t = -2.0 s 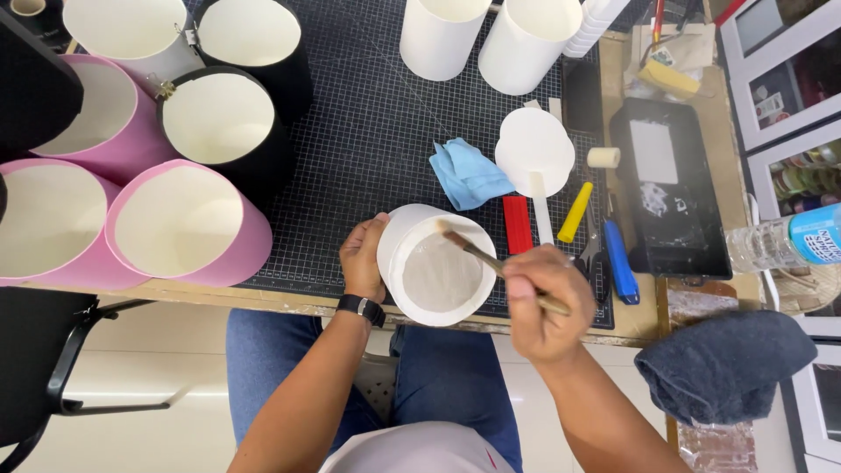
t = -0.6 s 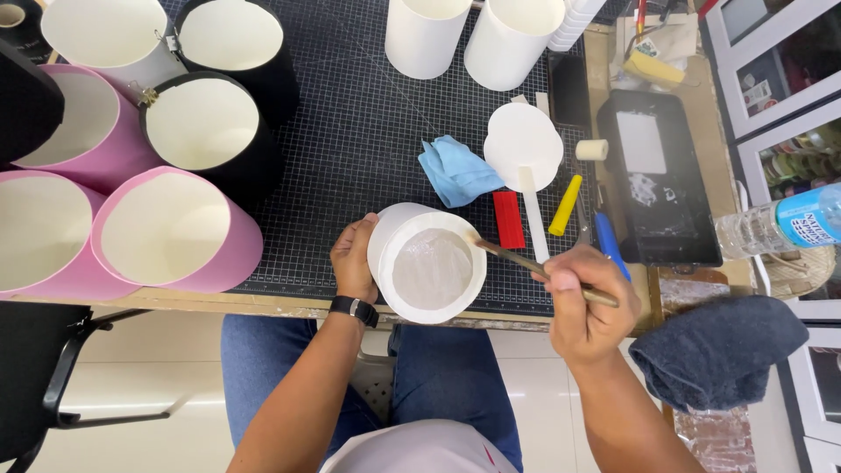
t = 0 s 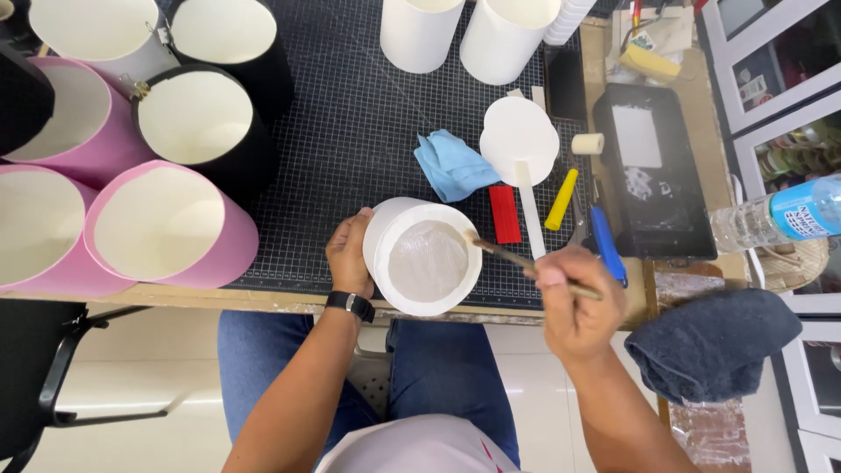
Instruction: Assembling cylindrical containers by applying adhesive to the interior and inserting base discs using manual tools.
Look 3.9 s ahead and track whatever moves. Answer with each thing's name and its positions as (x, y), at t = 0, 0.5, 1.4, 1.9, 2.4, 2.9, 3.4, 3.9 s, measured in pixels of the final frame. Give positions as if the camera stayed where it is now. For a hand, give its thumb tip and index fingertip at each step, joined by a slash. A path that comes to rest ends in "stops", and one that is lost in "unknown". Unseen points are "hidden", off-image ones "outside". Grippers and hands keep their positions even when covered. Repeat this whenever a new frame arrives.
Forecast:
wooden-handled glue brush: (530, 264) (531, 280) (663, 222) (633, 242) (604, 261) (510, 296) (513, 292) (505, 300)
right hand: (551, 269)/(535, 272) (551, 268)/(541, 277) (725, 219)/(721, 225) (697, 168)/(698, 179) (663, 249)/(645, 258) (524, 285)/(516, 297) (533, 286)/(521, 298) (517, 288)/(513, 305)

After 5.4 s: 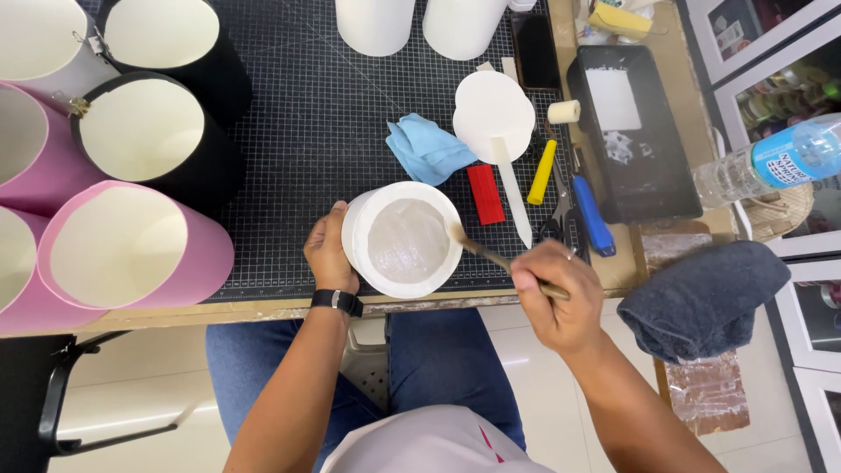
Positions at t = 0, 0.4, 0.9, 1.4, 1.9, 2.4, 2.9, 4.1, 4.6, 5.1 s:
wooden-handled glue brush: (507, 264) (503, 251) (508, 283) (516, 238) (519, 276) (468, 204) (480, 259) (424, 262) (428, 264) (461, 283)
right hand: (519, 270)/(511, 274) (519, 258)/(509, 263) (525, 282)/(513, 290) (540, 240)/(525, 242) (542, 260)/(527, 274) (485, 197)/(471, 204) (493, 272)/(487, 272) (442, 278)/(425, 278) (442, 275)/(431, 273) (469, 275)/(468, 290)

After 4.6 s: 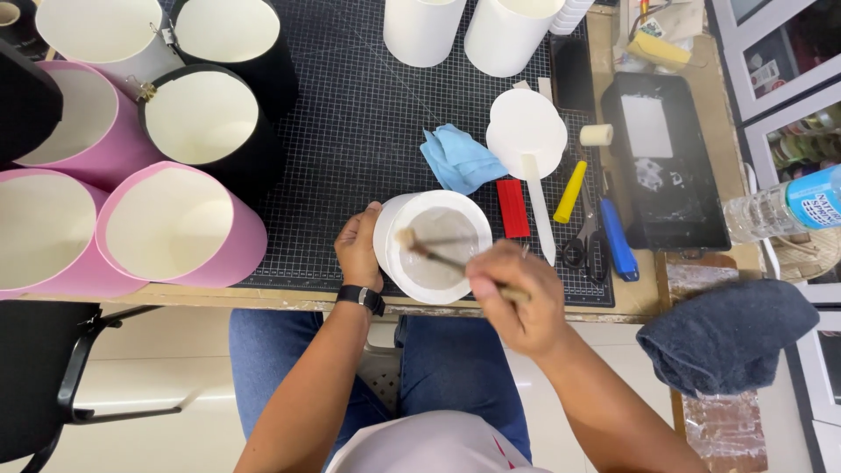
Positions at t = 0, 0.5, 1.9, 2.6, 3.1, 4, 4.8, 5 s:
wooden-handled glue brush: (461, 267) (492, 288) (532, 273) (720, 231) (672, 211) (665, 216) stops
white cylindrical container: (432, 247) (433, 249) (431, 245) (423, 241) (404, 238) (405, 250) stops
white paper disc: (527, 126) (527, 126) (527, 126) (527, 126) (527, 126) (527, 115) (525, 108) (545, 89)
left hand: (375, 211)/(381, 217) (376, 211)/(381, 218) (373, 211)/(379, 220) (372, 209)/(375, 224) (355, 213)/(358, 218) (345, 218)/(354, 218) (344, 235)/(345, 228) (342, 237)/(343, 228)
right hand: (477, 278)/(465, 275) (504, 279)/(500, 295) (557, 272)/(540, 281) (773, 219)/(762, 222) (667, 204)/(686, 199) (543, 113)/(559, 107) (546, 107)/(556, 106) (564, 97)/(577, 104)

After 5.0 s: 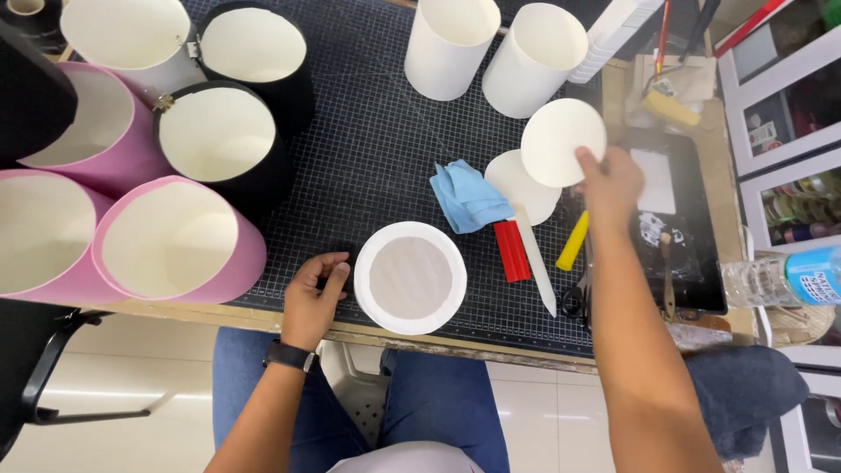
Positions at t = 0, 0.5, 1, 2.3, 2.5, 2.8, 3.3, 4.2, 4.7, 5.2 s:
white paper disc: (562, 143) (444, 273) (408, 278) stops
left hand: (345, 266)/(347, 255) (326, 272)/(333, 257) (340, 280)/(347, 257) (369, 288)/(353, 260) (372, 288)/(353, 259) (371, 289)/(352, 260) (366, 286)/(353, 259) (365, 285)/(353, 260) (352, 282)/(352, 259) (373, 289)/(354, 260)
right hand: (579, 150)/(591, 158) (484, 266)/(482, 255) (450, 271)/(452, 268) (436, 268)/(444, 274) (435, 268)/(444, 275) (434, 269)/(443, 272) (433, 269)/(443, 273) (435, 271)/(460, 268) (433, 273)/(460, 261) (431, 276)/(460, 260)

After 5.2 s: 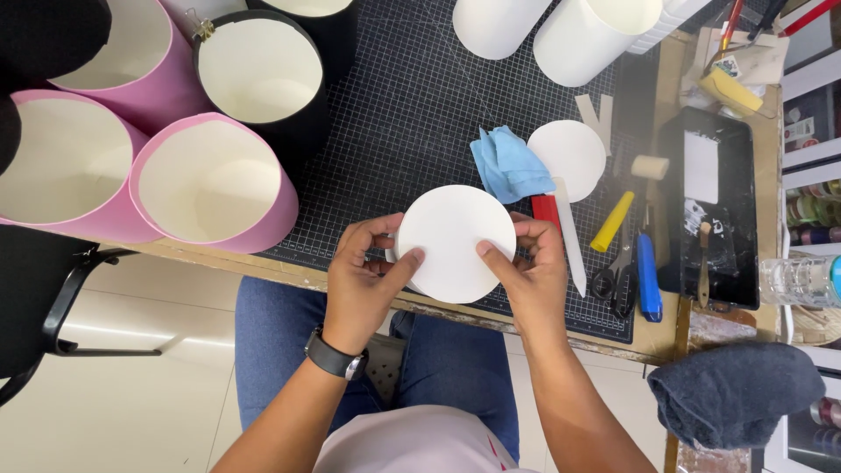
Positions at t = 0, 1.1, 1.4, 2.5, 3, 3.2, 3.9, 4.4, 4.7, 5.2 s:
white bone folder: (570, 236) (570, 236) (570, 236) (570, 236) (570, 236) (570, 236) (567, 224) (540, 218) (500, 228) (486, 227)
left hand: (419, 254)/(400, 222) (414, 239)/(407, 202) (440, 215)/(449, 173) (484, 239)/(498, 204) (496, 266)/(516, 224) (501, 289)/(515, 234) (444, 338)/(428, 235) (454, 329)/(372, 202) (455, 313)/(367, 198) (457, 307)/(373, 190)
right hand: (478, 246)/(508, 232) (476, 246)/(509, 221) (475, 246)/(506, 216) (529, 250)/(527, 210) (540, 254)/(538, 213) (542, 239)/(567, 218) (571, 231)/(574, 232) (550, 229)/(563, 200) (507, 244)/(502, 224) (500, 240)/(490, 218)

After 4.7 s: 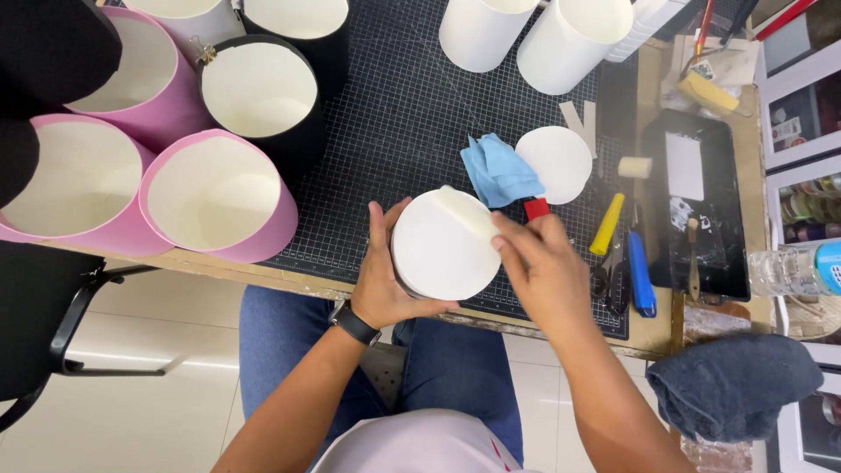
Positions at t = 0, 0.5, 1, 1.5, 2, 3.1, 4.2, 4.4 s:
white bone folder: (491, 227) (477, 227) (474, 226) (465, 232) (474, 267) (512, 272) (501, 232) (519, 245)
left hand: (453, 311)/(364, 203) (454, 306)/(369, 195) (453, 307)/(371, 196) (453, 307)/(372, 194) (452, 308)/(372, 196) (453, 310)/(382, 196) stops
right hand: (499, 242)/(494, 223) (491, 238)/(482, 218) (489, 238)/(478, 219) (479, 239)/(467, 223) (489, 271)/(476, 258) (523, 273)/(511, 262) (508, 242)/(500, 222) (524, 256)/(519, 238)

